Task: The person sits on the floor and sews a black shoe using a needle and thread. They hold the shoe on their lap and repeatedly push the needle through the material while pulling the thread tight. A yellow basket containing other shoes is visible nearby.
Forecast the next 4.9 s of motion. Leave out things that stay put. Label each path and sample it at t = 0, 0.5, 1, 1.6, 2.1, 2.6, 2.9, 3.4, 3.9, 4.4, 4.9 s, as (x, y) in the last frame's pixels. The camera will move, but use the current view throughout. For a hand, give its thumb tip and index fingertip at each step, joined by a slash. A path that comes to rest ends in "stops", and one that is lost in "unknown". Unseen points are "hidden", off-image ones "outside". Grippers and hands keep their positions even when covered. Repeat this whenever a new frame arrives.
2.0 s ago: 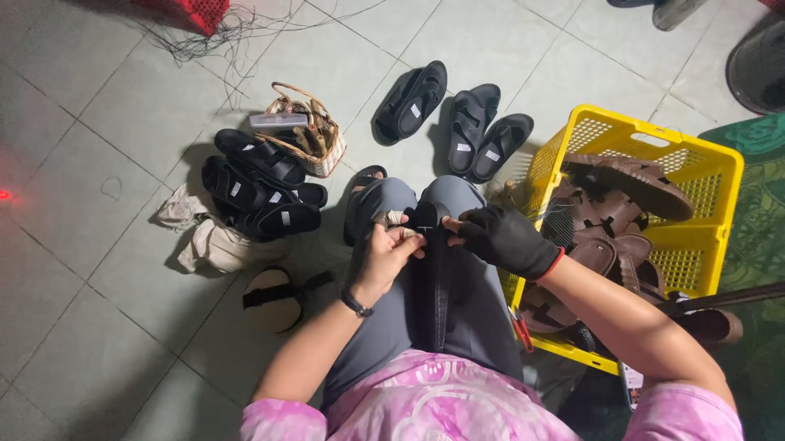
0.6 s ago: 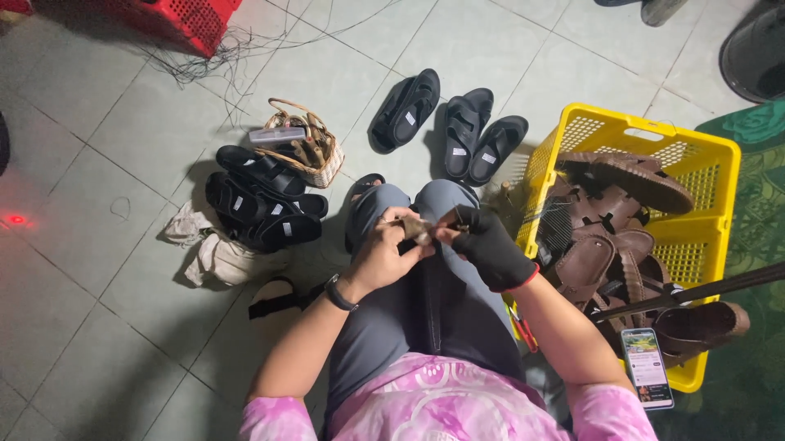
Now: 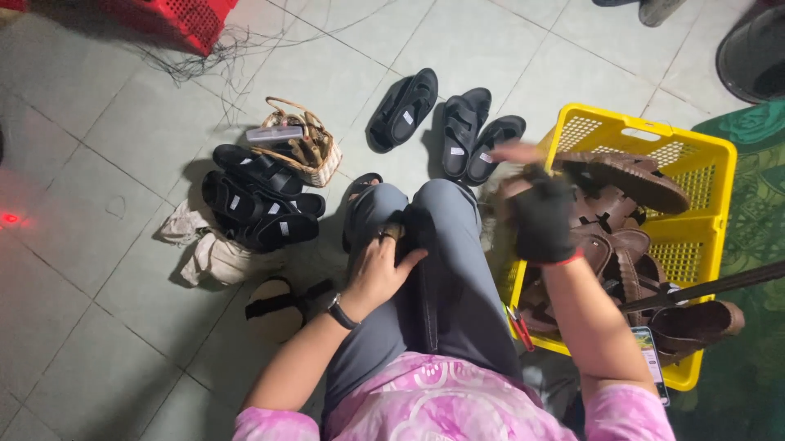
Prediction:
wooden-handled sewing awl: (445, 229) (437, 236) (446, 225) (426, 221) (429, 214) (439, 232) (446, 245) (446, 241) (443, 247) (447, 240) hidden
left hand: (424, 256)/(397, 245) (364, 202)/(383, 191) (403, 235)/(404, 237) (415, 257)/(403, 235) (413, 253)/(381, 239) (352, 224)/(328, 203) (423, 260)/(414, 203) (432, 262)/(425, 205) (436, 270)/(425, 210) (412, 239)/(415, 231) (434, 246)/(421, 226)
right hand: (509, 179)/(508, 152) (439, 246)/(439, 232) (437, 241)/(432, 239) (425, 225)/(419, 212) (419, 217)/(419, 210) (464, 247)/(454, 216) (451, 257)/(450, 247) (469, 265)/(458, 248) (453, 256)/(439, 233) (449, 258)/(440, 228) (473, 273)/(451, 244)

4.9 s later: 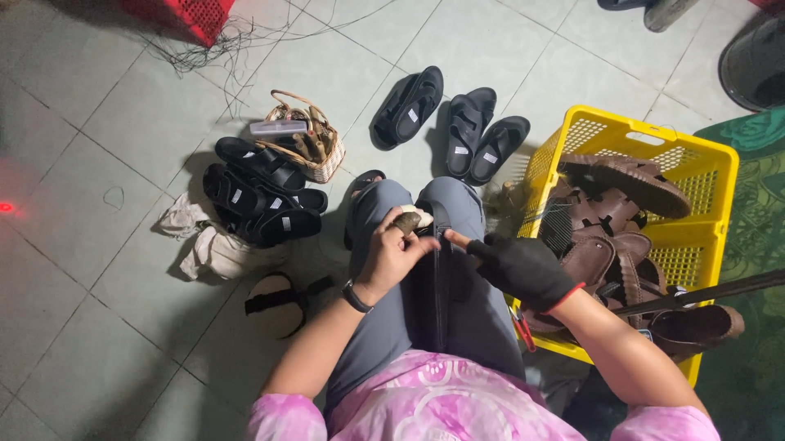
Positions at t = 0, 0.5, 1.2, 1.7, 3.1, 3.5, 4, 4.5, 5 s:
black sandal: (433, 279) (436, 274) (436, 269) (434, 269) (436, 269) (437, 271) (430, 263) stops
wooden-handled sewing awl: hidden hidden hidden (460, 231) (466, 251) (453, 226) (436, 284) (449, 277) (452, 267)
left hand: (441, 240)/(429, 220) (447, 253)/(431, 206) (427, 237)/(425, 238) (430, 244)/(424, 221) (433, 243)/(423, 230) (434, 244)/(423, 233) (409, 234)/(395, 236) (403, 237)/(394, 216) (404, 229)/(400, 217)
right hand: (479, 269)/(459, 239) (459, 270)/(443, 259) (455, 234)/(461, 213) (457, 233)/(457, 224) (456, 258)/(462, 260) (457, 230)/(454, 222) (439, 289)/(439, 274) (450, 280)/(446, 270) (454, 268)/(463, 243)

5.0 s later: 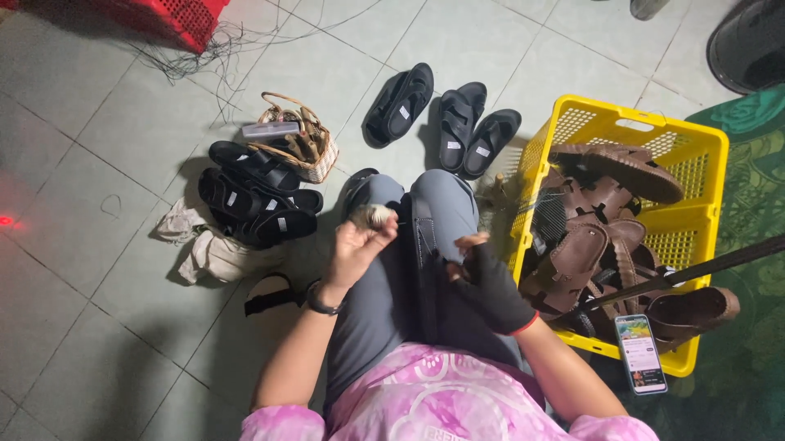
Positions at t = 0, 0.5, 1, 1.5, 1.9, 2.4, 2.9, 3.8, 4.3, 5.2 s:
wooden-handled sewing awl: (448, 266) (450, 257) (453, 247) (454, 231) hidden hidden hidden (448, 218) (448, 224) (399, 233)
red thread snips: hidden hidden hidden hidden hidden hidden (512, 284) (442, 213) (440, 222) (498, 244)
left hand: (397, 231)/(393, 220) (435, 249)/(411, 195) (404, 235)/(400, 230) (414, 240)/(384, 223) (373, 229)/(346, 202) (462, 234)/(447, 222) (454, 253)/(441, 224) (436, 200)/(429, 210) (389, 188)/(390, 188) (381, 237)/(381, 255)
right hand: (450, 267)/(458, 242) (432, 253)/(436, 215) (450, 255)/(446, 242) (447, 240)/(442, 231) (513, 298)/(519, 296) (522, 322)/(527, 309) (508, 297)/(513, 277) (434, 231)/(438, 210) (444, 233)/(441, 216) (403, 213)/(408, 212)

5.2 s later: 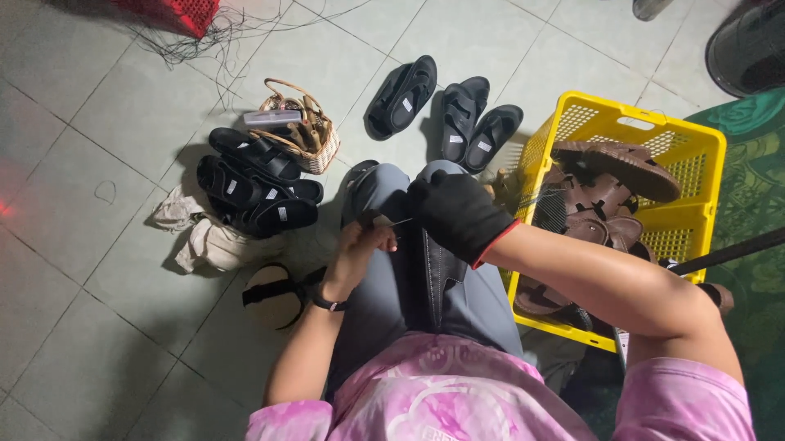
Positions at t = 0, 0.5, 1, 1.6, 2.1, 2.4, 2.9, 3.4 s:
black sandal: (430, 262) (430, 262) (432, 247) (399, 231) (391, 227) (415, 222) (422, 215) (422, 218)
wooden-handled sewing awl: (407, 220) hidden hidden hidden hidden (448, 249) (450, 238) (461, 259)
red thread snips: (503, 236) (526, 247) (527, 269) (528, 296) stops
left hand: (388, 225)/(386, 243) (292, 319)/(296, 313) (434, 208)/(412, 176) (426, 219)/(403, 186) (428, 308)/(419, 268) (426, 301)/(398, 244) (438, 287)/(414, 232) (440, 289)/(416, 231)
right hand: (412, 201)/(417, 200) (514, 254)/(523, 248) (507, 299)/(528, 304) (520, 279)/(536, 281) (453, 253)/(448, 236) (431, 248)/(433, 218) (434, 238)/(433, 222) (442, 267)/(448, 231)

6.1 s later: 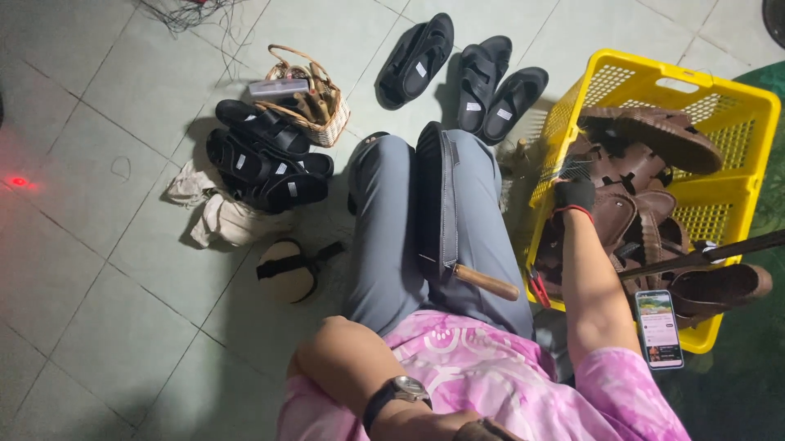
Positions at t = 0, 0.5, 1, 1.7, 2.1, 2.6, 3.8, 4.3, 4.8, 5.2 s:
wooden-handled sewing awl: (478, 281) (478, 281) (478, 281) (478, 281) (478, 281) (478, 281) (440, 267) (450, 267) (459, 267) (467, 266)
length of dark thread: hidden hidden hidden (347, 241) (371, 240) (406, 238) hidden hidden hidden hidden
right hand: (558, 183)/(561, 187) (559, 186)/(568, 194) (587, 243)/(592, 242) (549, 220)/(543, 210) (538, 167)/(540, 166) (487, 239)/(481, 232) (445, 294)/(446, 268) (487, 289)/(472, 259) (551, 234)/(553, 221) (460, 285)/(461, 245)

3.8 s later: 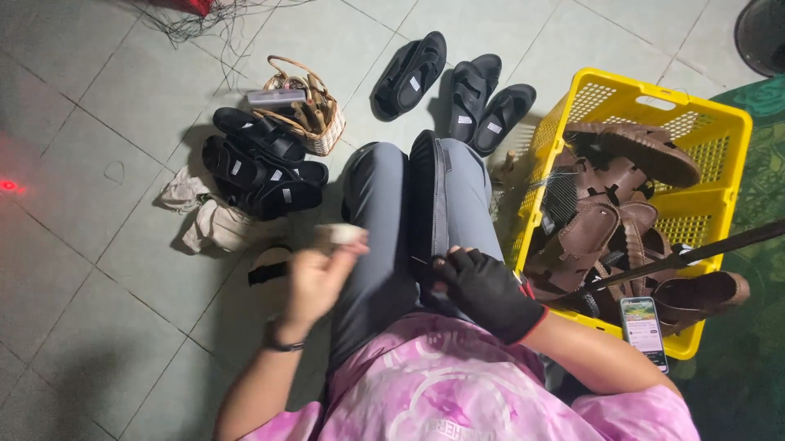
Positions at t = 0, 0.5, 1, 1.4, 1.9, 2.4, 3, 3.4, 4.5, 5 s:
wooden-handled sewing awl: (434, 266) (443, 265) (453, 265) (461, 264) hidden hidden hidden hidden hidden (444, 262)
left hand: (357, 245)/(362, 243) (422, 274)/(419, 261) (454, 276)/(428, 213) (445, 277)/(426, 218) (446, 277)/(425, 219) (441, 278)/(420, 219) (441, 283)/(428, 226) (443, 279)/(427, 224) (437, 282)/(423, 223) (420, 275)/(424, 271)
right hand: (438, 292)/(439, 267) (480, 287)/(465, 257) (540, 237)/(543, 225) (454, 282)/(454, 243) (496, 266)/(492, 237) (457, 280)/(440, 250) (473, 277)/(453, 259) (459, 283)/(444, 259) (450, 278)/(433, 252) (447, 284)/(448, 257)

